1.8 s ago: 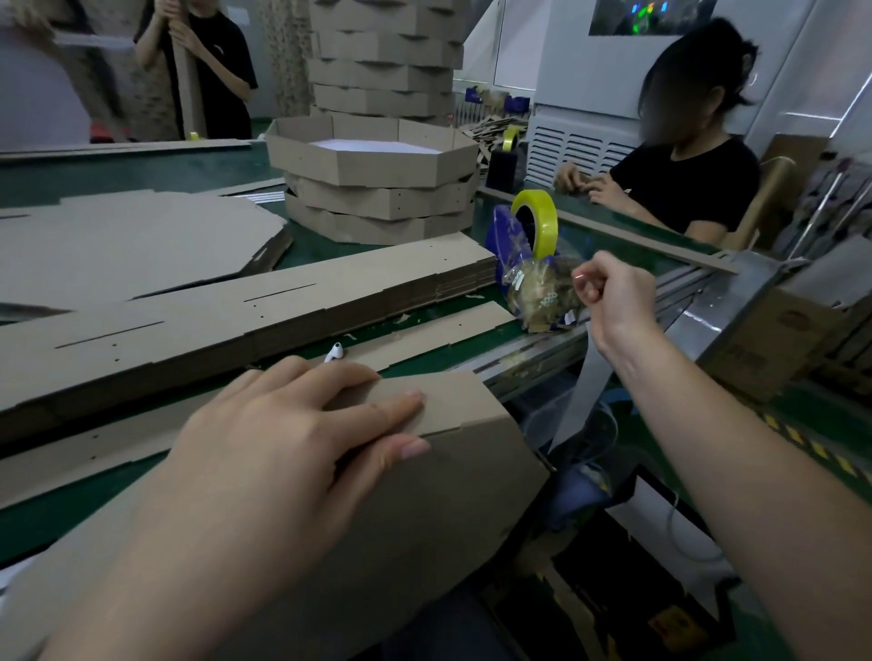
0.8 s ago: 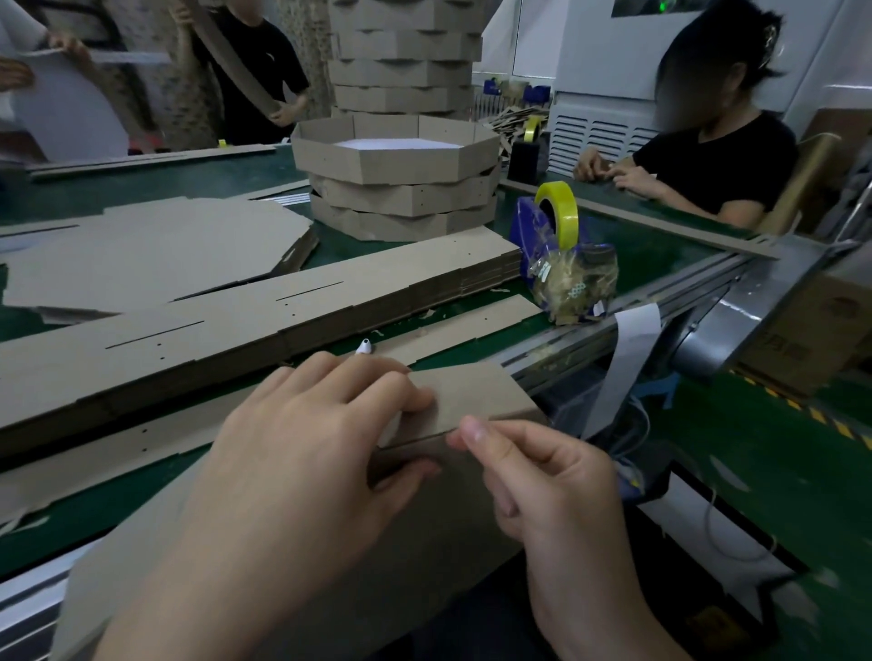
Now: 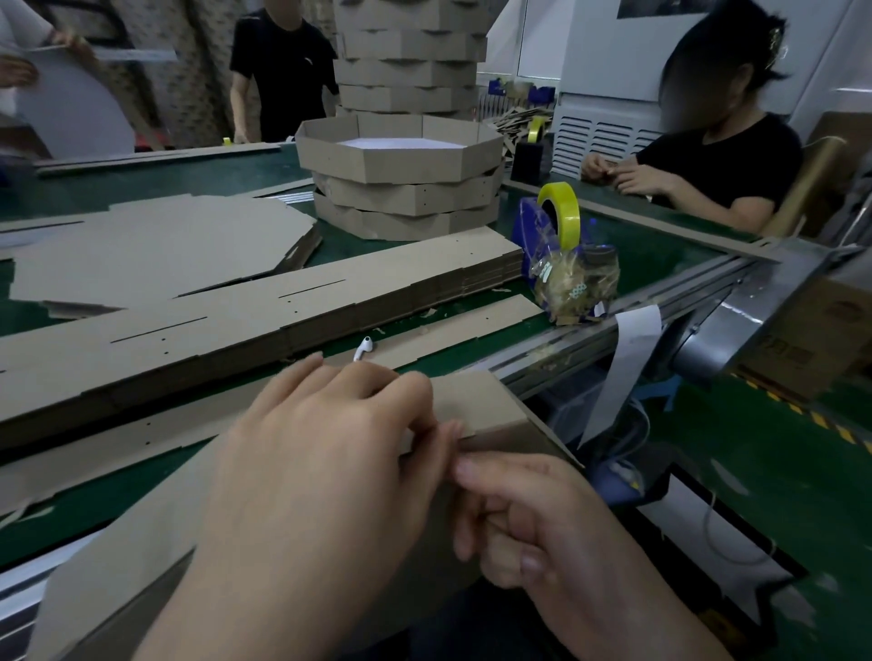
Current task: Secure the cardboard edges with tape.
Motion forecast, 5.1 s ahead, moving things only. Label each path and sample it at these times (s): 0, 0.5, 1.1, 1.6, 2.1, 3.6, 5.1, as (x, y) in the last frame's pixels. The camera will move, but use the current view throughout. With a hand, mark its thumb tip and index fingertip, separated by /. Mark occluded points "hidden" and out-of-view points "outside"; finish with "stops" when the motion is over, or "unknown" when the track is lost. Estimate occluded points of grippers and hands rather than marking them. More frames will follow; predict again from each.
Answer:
octagonal cardboard box: (341, 538) (344, 541) (322, 550) (351, 568) (367, 587) (367, 548) (363, 539)
left hand: (458, 432)/(417, 456) (453, 443)/(412, 459) (440, 488)/(419, 421) (469, 447)/(441, 378) (393, 439)/(400, 370) (456, 382)/(467, 365) (466, 393)/(485, 362)
right hand: (427, 499)/(432, 512) (467, 446)/(459, 493) (519, 436)/(476, 371) (545, 372)/(533, 385) (478, 346)/(484, 366) (463, 347)/(458, 382) (602, 246)/(602, 245)

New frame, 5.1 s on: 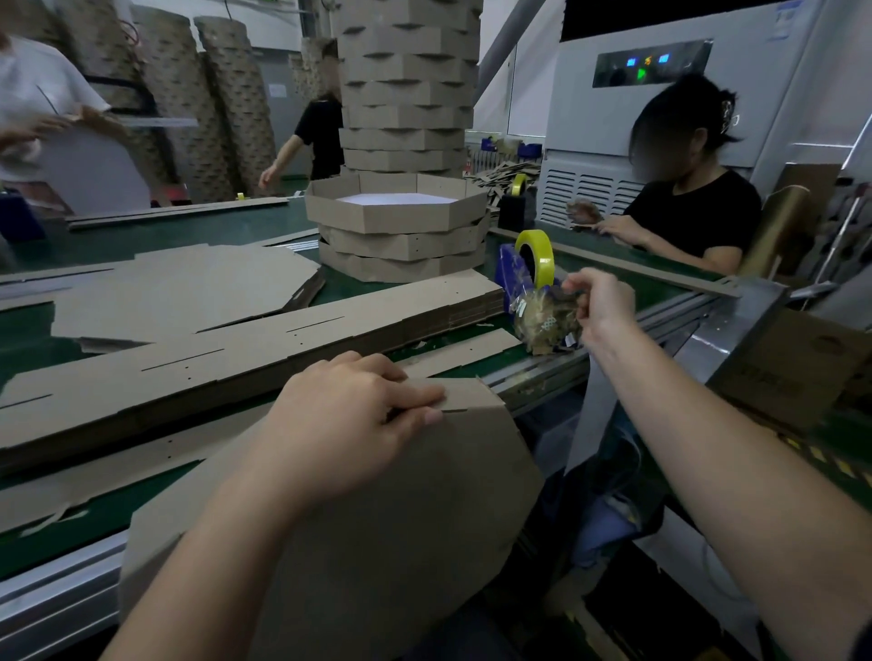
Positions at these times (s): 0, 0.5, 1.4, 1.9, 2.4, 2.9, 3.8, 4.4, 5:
octagonal cardboard box: (354, 525) (353, 533) (353, 557) (346, 555) (348, 545) (350, 534) (344, 536) (347, 528) (350, 520)
piece of clear tape: (559, 284) (559, 339) (435, 421) (438, 431) hidden hidden hidden hidden hidden
piece of clear tape: hidden hidden hidden hidden hidden hidden hidden (564, 297) (526, 315)
left hand: (440, 402)/(458, 378) (445, 400)/(457, 381) (428, 432)/(432, 394) (453, 407)/(439, 424) (464, 422)/(435, 418) (455, 439)/(430, 400) (452, 435)/(424, 398) (452, 432)/(426, 395) (452, 428)/(472, 375)
right hand: (567, 285)/(566, 284) (567, 334)/(565, 344) (447, 408)/(434, 439) (440, 437)/(427, 454) (480, 439)/(468, 478) (577, 274)/(574, 291) (547, 286)/(557, 292) (575, 298)/(585, 304) (528, 354)/(527, 356)

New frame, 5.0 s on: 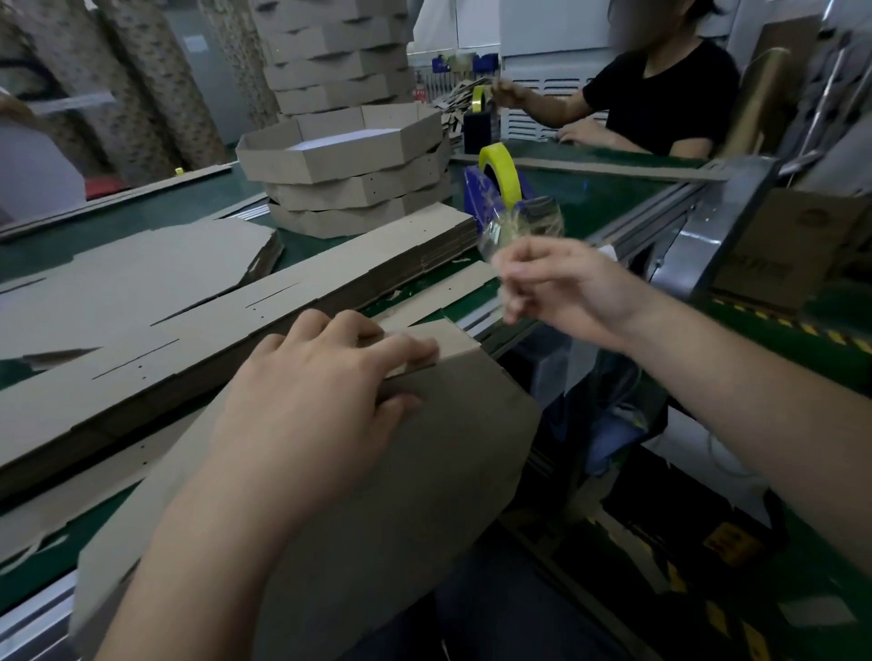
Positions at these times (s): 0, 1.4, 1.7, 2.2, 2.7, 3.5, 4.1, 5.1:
octagonal cardboard box: (334, 497) (328, 506) (324, 503) (321, 502) (322, 487) (322, 487) (317, 486) (316, 507)
piece of clear tape: (496, 237) (455, 355) hidden hidden hidden hidden hidden hidden
piece of clear tape: hidden hidden hidden hidden hidden (536, 209) (412, 270) (421, 342)
left hand: (430, 378)/(443, 315) (442, 391)/(437, 370) (431, 388)/(415, 369) (434, 396)/(404, 380) (435, 391)/(415, 364) (429, 388)/(407, 367) (435, 393)/(390, 369) (415, 414)/(394, 373)
right hand: (505, 281)/(504, 284) (457, 383)/(507, 375) (447, 316)/(451, 327) (419, 348)/(409, 353) (521, 188)/(532, 211) (549, 210)/(551, 220) (441, 276)/(451, 294) (429, 347)/(458, 357)

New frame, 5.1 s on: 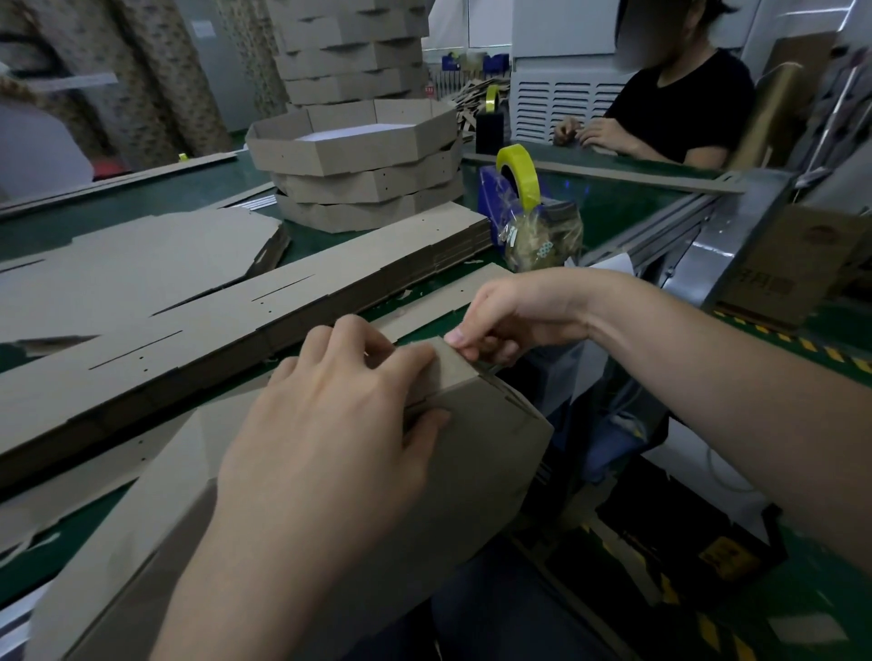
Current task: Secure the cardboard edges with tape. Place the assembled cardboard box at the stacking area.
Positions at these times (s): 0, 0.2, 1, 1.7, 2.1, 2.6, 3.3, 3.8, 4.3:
octagonal cardboard box: (327, 518) (312, 511) (327, 556) hidden outside (333, 47) (346, 94) (335, 104) (342, 103)
left hand: (435, 424)/(412, 379) (414, 419)/(391, 365) (434, 449)/(396, 361) unknown
right hand: (448, 352)/(479, 365) (446, 362)/(495, 389) (425, 447)/(377, 347) unknown

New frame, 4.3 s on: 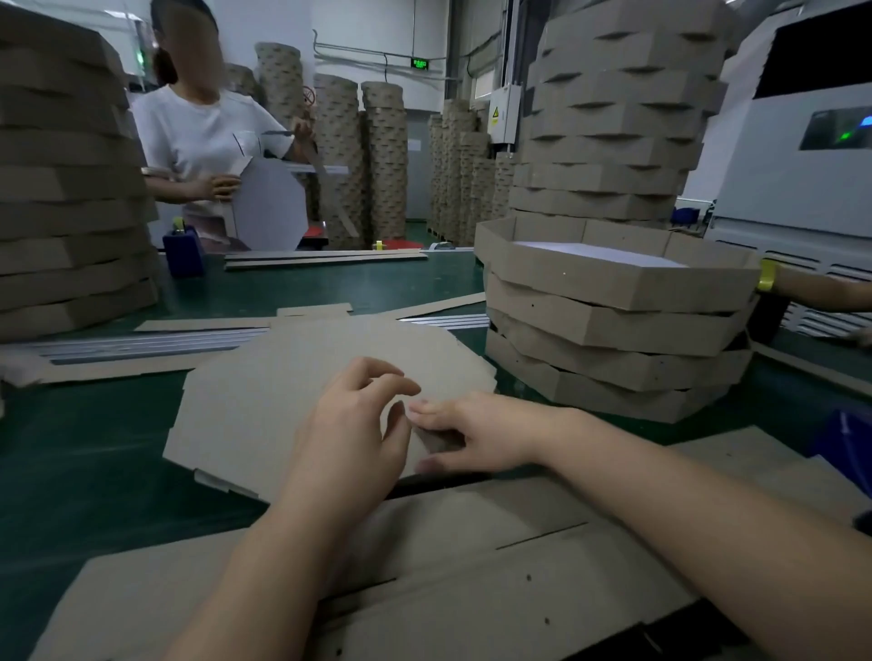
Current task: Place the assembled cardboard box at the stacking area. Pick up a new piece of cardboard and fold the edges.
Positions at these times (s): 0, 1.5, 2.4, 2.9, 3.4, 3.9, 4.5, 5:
long cardboard strip: (504, 579) (504, 579) (504, 579) (504, 579) (619, 577) outside outside outside

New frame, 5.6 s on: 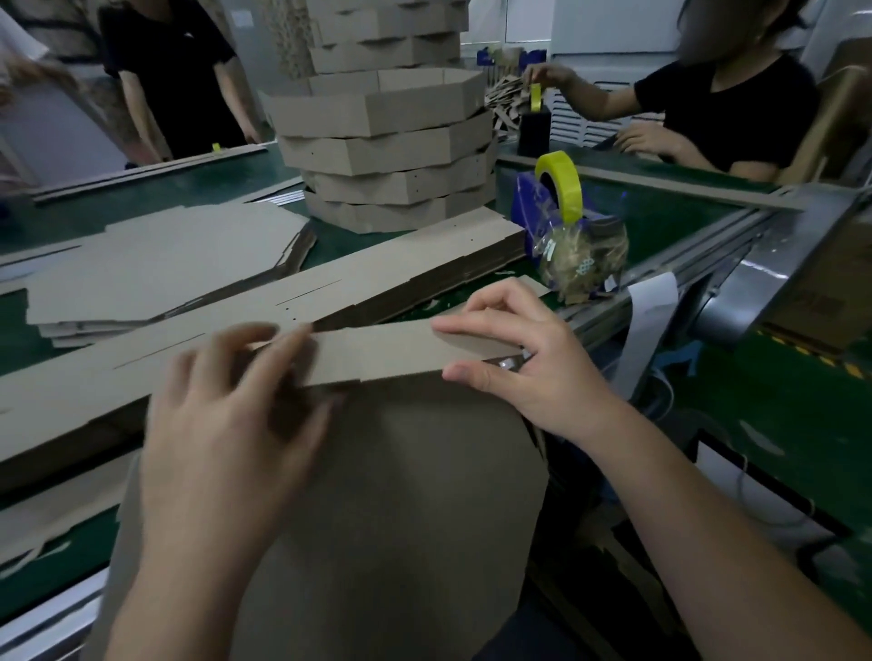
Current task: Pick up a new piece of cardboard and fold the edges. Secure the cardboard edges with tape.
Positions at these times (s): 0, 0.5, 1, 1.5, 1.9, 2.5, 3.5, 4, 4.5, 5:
flat octagonal cardboard sheet: (354, 525) (336, 509) (321, 514) (310, 510) (312, 516) (309, 523) (332, 513) stops
long cardboard strip: (450, 343) (431, 328) (405, 359) (375, 360) (372, 366) (375, 374) (410, 361) (418, 360) (424, 357) (425, 358)
piece of clear tape: hidden hidden hidden hidden hidden hidden hidden hidden (605, 227) (610, 250)
left hand: (329, 391)/(306, 334) (314, 407)/(288, 394) (379, 427)/(317, 300) (358, 429)/(311, 302) (336, 402)/(354, 351) (334, 404)/(352, 358) (381, 376)/(406, 356) stops
right hand: (444, 367)/(437, 316) (463, 355)/(460, 279) (446, 373)/(442, 310) (404, 373)/(397, 316) (402, 398)/(375, 334) (408, 365)/(370, 341) (608, 195)/(600, 223) (591, 212)/(591, 213) (618, 214)/(630, 220) (620, 252)/(615, 263)

